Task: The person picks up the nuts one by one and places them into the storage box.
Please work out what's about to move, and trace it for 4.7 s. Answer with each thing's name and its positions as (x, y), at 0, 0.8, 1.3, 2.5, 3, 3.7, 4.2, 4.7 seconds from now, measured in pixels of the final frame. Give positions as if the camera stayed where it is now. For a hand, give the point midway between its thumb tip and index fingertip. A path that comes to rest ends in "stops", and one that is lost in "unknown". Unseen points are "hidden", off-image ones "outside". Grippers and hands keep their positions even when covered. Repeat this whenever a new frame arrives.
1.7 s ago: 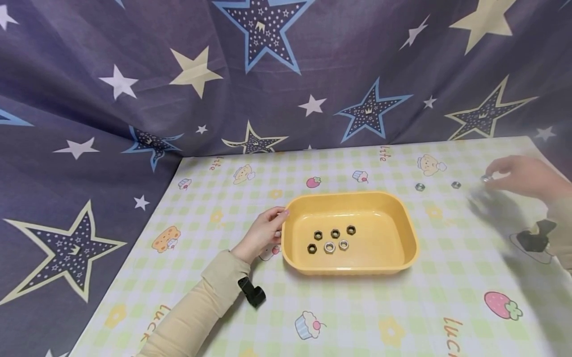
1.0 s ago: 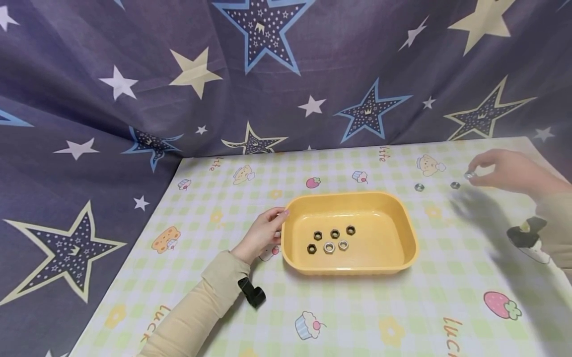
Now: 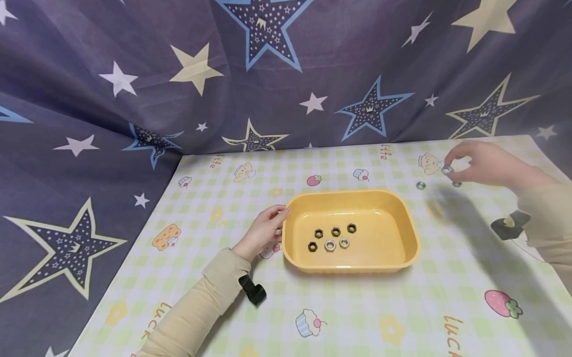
silver hex nut: (447, 171) (419, 176) (388, 179) (346, 222) (353, 230) (355, 239) stops
right hand: (435, 172) (410, 179) (381, 181) (340, 223) (349, 231) (352, 238) stops

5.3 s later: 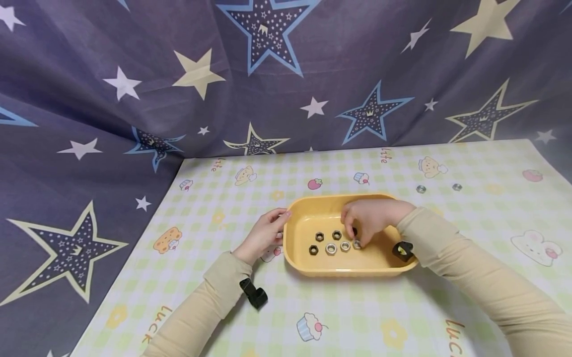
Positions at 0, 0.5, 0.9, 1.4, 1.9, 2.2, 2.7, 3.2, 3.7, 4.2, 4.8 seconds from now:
right hand: (351, 241) (344, 222) (354, 211) (369, 207) (382, 206) (390, 207) (416, 205) (434, 198) (446, 191) (451, 188) (450, 185)

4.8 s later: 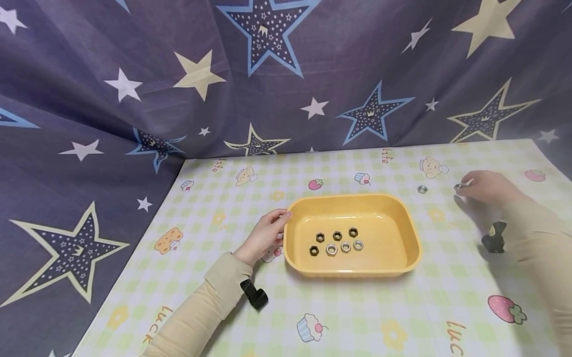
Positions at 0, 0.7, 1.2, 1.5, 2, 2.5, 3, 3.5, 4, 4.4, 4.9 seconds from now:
silver hex nut: (459, 187) (459, 187) (458, 188) (457, 187) (457, 187) (457, 188) (458, 187) (461, 185) (461, 181) (459, 179) (451, 173)
right hand: (452, 186) (451, 190) (450, 190) (451, 189) (451, 189) (450, 190) (451, 191) (453, 188) (451, 184) (449, 180) (439, 174)

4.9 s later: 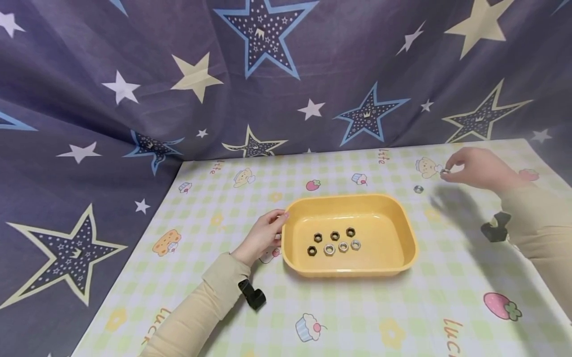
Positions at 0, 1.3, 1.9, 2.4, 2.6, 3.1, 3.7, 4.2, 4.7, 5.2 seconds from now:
silver hex nut: (445, 173) (362, 184) (326, 205) (321, 215) (322, 219) (324, 224) stops
right hand: (435, 174) (354, 184) (319, 208) (315, 217) (315, 220) (316, 227) stops

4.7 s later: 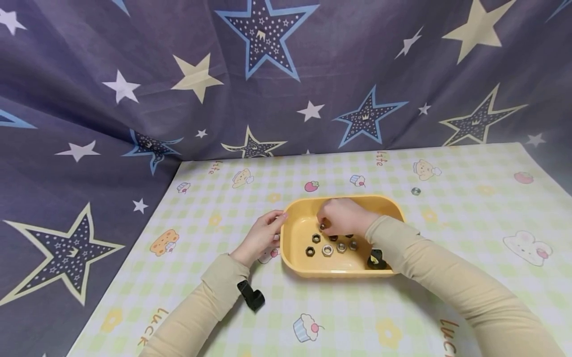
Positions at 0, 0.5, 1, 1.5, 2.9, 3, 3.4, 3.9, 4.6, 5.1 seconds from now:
right hand: (315, 229) (315, 229) (315, 229) (312, 226) (352, 200) (357, 199) (371, 201) (385, 204) (410, 191) (414, 188)

